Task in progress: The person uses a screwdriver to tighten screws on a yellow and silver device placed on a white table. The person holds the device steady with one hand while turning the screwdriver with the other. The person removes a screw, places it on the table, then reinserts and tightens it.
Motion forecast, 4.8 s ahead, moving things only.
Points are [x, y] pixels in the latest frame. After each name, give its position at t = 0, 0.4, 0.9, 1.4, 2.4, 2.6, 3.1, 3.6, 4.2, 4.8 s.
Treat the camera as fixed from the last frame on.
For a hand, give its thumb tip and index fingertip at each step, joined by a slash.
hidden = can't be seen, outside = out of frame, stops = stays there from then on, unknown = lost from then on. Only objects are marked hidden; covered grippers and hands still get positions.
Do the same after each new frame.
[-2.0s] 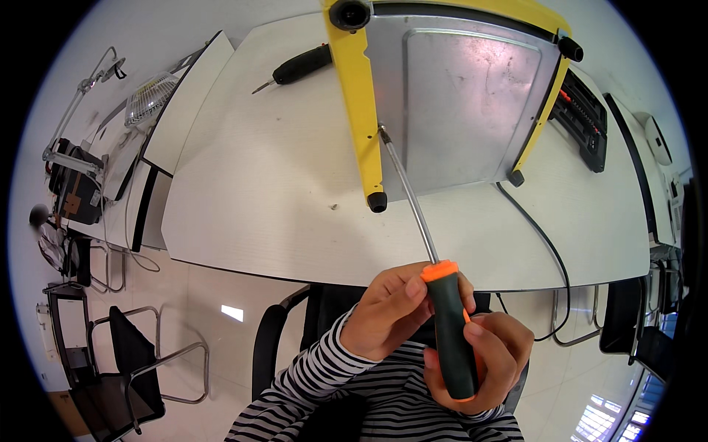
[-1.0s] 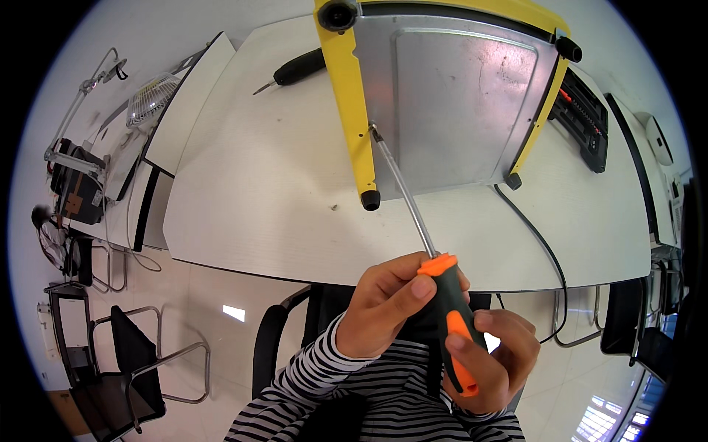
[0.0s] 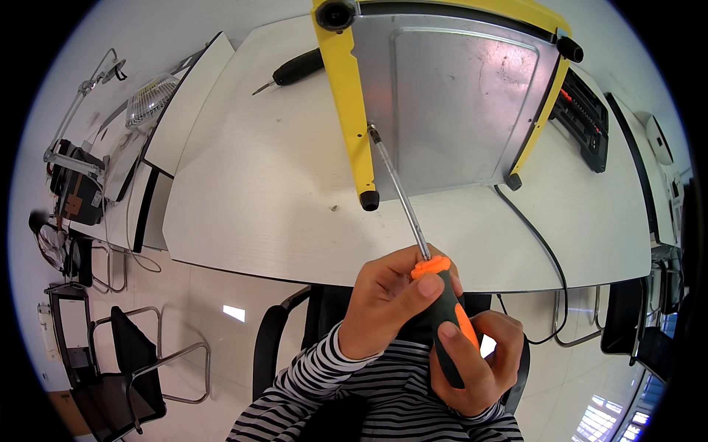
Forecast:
green and orange screwdriver: [435, 278] [434, 278] [439, 276] [434, 281] [425, 283] [424, 282] [426, 280] [421, 282] [431, 277] [430, 280]
left hand: [437, 282]/[452, 282] [412, 275]/[457, 295] [426, 277]/[440, 285] [406, 275]/[458, 286] [423, 299]/[447, 265] [412, 293]/[445, 255] [406, 285]/[447, 264] [414, 302]/[416, 277] [414, 289]/[451, 269] [419, 286]/[448, 258]
right hand: [438, 334]/[438, 324] [409, 358]/[465, 318] [438, 334]/[452, 320] [415, 355]/[463, 329] [399, 365]/[454, 332] [413, 353]/[449, 338] [422, 343]/[427, 336] [402, 355]/[415, 339] [425, 347]/[435, 343] [426, 342]/[413, 348]

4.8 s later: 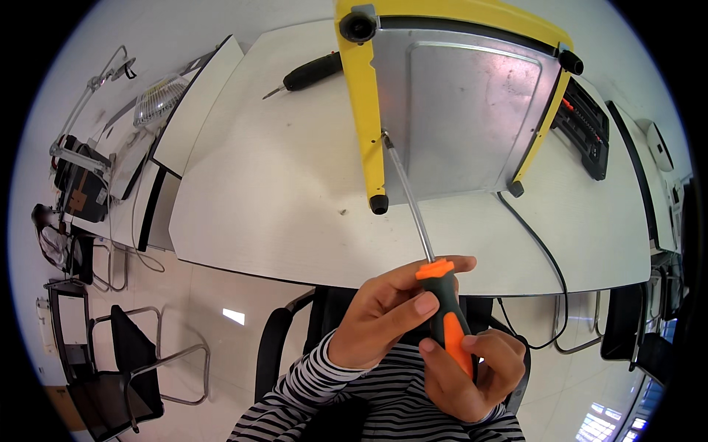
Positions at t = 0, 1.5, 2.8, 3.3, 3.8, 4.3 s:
green and orange screwdriver: [438, 281] [458, 277] [479, 300] stops
yellow and silver appliance: [452, 108] [455, 98] [475, 118] stops
left hand: [428, 285]/[455, 261] [389, 49]/outside [454, 96]/[440, 12] [448, 94]/[437, 17] [443, 93]/[436, 19] [441, 93]/[435, 19]
right hand: [433, 342]/[422, 345] [454, 310]/[479, 268] [473, 329]/[500, 290] stops

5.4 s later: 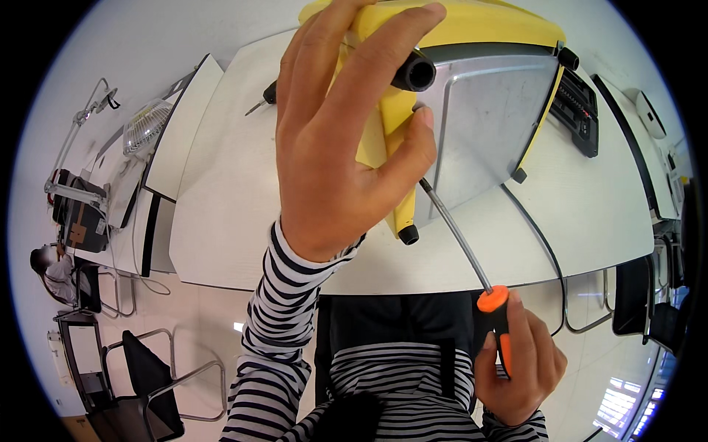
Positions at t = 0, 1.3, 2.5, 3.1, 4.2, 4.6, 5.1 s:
green and orange screwdriver: [493, 302] [483, 285] [480, 297] [478, 297] [475, 293] stops
yellow and silver appliance: [448, 115] [427, 110] stops
left hand: [416, 96]/[407, 23] [425, 284]/[431, 249] [461, 298]/[483, 277] [454, 296]/[479, 270] [455, 307]/[469, 276] [472, 302]/[482, 281] [456, 298]/[476, 267]
right hand: [497, 336]/[517, 291] [497, 311]/[488, 291] [482, 364]/[505, 321] [473, 357]/[508, 316] [465, 359]/[519, 346] [462, 370]/[503, 363] [454, 374]/[513, 345]

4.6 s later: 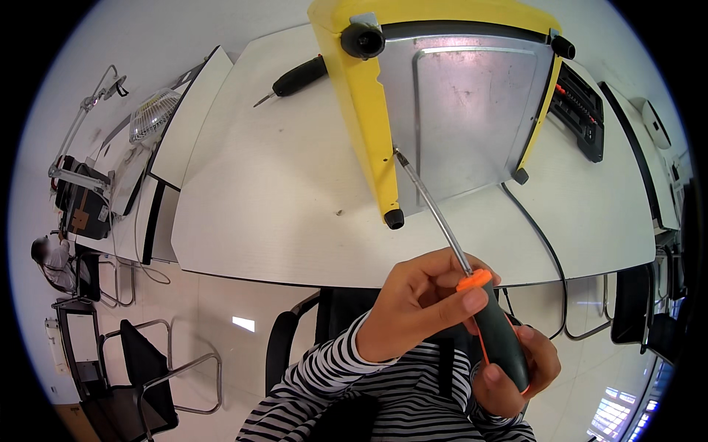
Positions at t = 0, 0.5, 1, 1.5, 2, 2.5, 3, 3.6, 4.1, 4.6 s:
green and orange screwdriver: [478, 286] [477, 288] [471, 282] [472, 282] [457, 282] [460, 276] [453, 280] [470, 280] [485, 276] [483, 273]
left hand: [480, 295]/[488, 277] [464, 289]/[483, 262] [455, 285]/[467, 273] [452, 282]/[485, 261] [458, 287]/[469, 261] [441, 269]/[463, 258] [416, 265]/[427, 269] [425, 16]/outside [435, 37]/outside [432, 265]/[440, 246]
right hand: [465, 367]/[508, 360] [456, 371]/[519, 341] [485, 347]/[505, 352] [463, 372]/[516, 319] [459, 345]/[476, 333] [456, 340]/[493, 314] [450, 332]/[484, 304] [470, 335]/[502, 308] [510, 309]/[483, 306] [508, 301]/[482, 303]

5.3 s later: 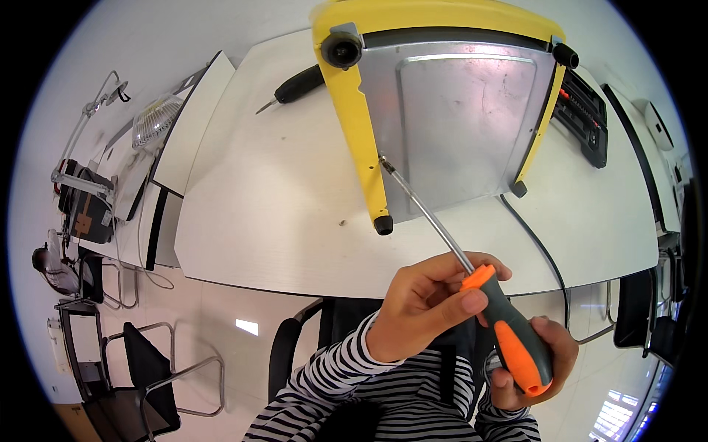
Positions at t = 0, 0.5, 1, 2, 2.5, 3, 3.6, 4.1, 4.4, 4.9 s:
green and orange screwdriver: [481, 284] [461, 289] [464, 286] [458, 287] [450, 290] [443, 286] [441, 289] [425, 294] [419, 297] [413, 296]
left hand: [482, 294]/[495, 270] [449, 293]/[456, 268] [443, 286]/[461, 267] [439, 287]/[462, 258] [425, 290]/[466, 260] [427, 282]/[445, 255] [407, 280]/[437, 241] [389, 288]/[451, 256] [403, 316]/[426, 295] [389, 302]/[422, 243]
right hand: [469, 374]/[538, 320] [470, 345]/[479, 354] [443, 376]/[507, 334] [453, 366]/[504, 353] [452, 361]/[496, 341] [453, 345]/[445, 359] [420, 377]/[473, 345] [423, 365]/[431, 373] [418, 364]/[407, 378] [403, 374]/[419, 375]

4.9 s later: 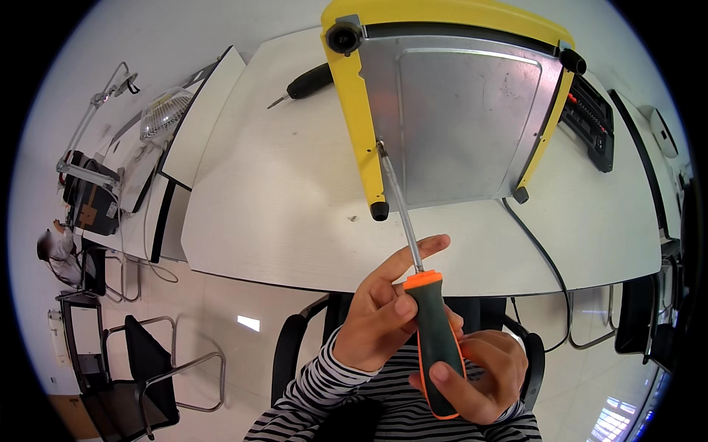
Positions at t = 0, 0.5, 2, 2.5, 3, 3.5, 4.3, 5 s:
green and orange screwdriver: [425, 291] [404, 291] [421, 285] [410, 286] [411, 286] [415, 284] [370, 286] [396, 284]
left hand: [403, 295]/[432, 239] [374, 291]/[434, 246] [391, 293]/[441, 257] [396, 303]/[410, 250] [377, 288]/[431, 244] [406, 299]/[429, 303] [349, 293]/[403, 304] [377, 304]/[406, 290]
right hand: [413, 370]/[431, 369] [410, 386]/[416, 398] [407, 367]/[419, 369] [408, 359]/[394, 376] [411, 369]/[404, 377] [414, 363]/[402, 383] [406, 382]/[425, 394] [393, 375]/[378, 392]

